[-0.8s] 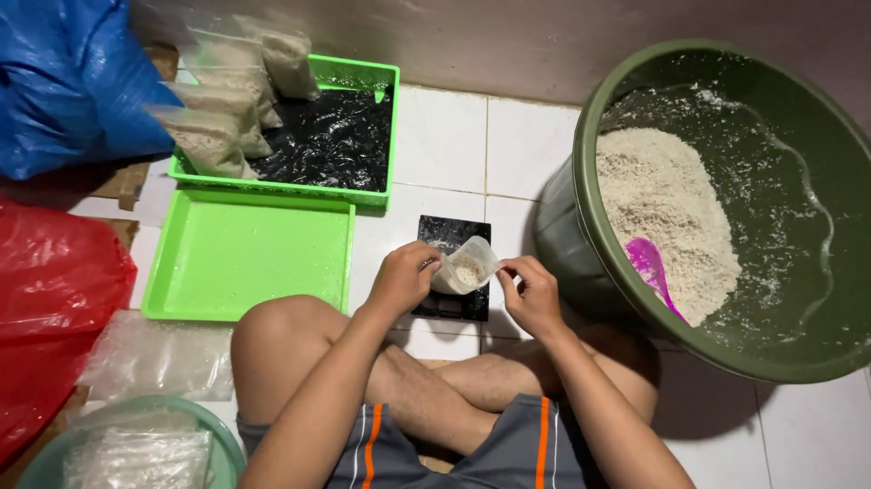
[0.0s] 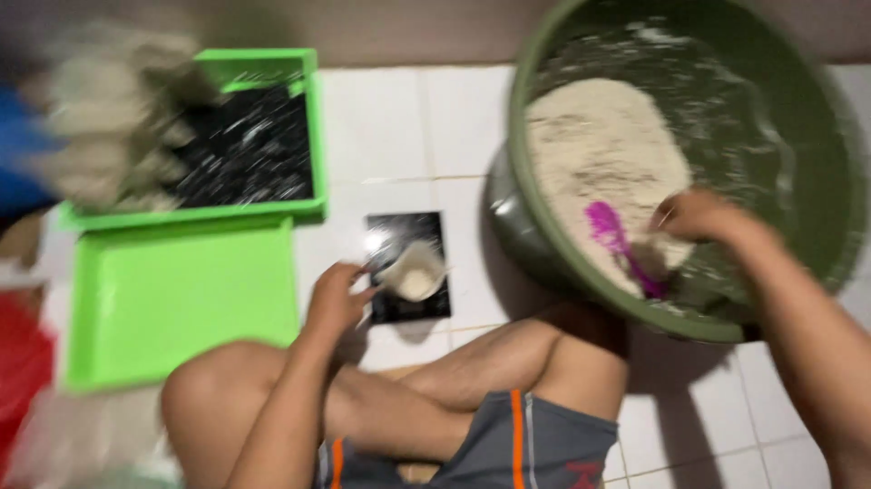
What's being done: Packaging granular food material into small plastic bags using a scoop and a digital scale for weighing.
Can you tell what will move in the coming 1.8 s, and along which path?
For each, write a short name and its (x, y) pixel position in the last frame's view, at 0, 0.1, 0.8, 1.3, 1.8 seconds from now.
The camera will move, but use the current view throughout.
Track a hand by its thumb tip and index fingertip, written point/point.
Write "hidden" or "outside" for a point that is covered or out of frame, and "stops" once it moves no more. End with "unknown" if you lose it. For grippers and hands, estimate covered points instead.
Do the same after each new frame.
magenta plastic scoop: (611, 235) (614, 240) (646, 177) (616, 179) (671, 187)
right hand: (651, 235)/(664, 225) (632, 269)/(657, 274) (683, 185)/(694, 209) (641, 193)/(644, 205) (699, 210)/(698, 220)

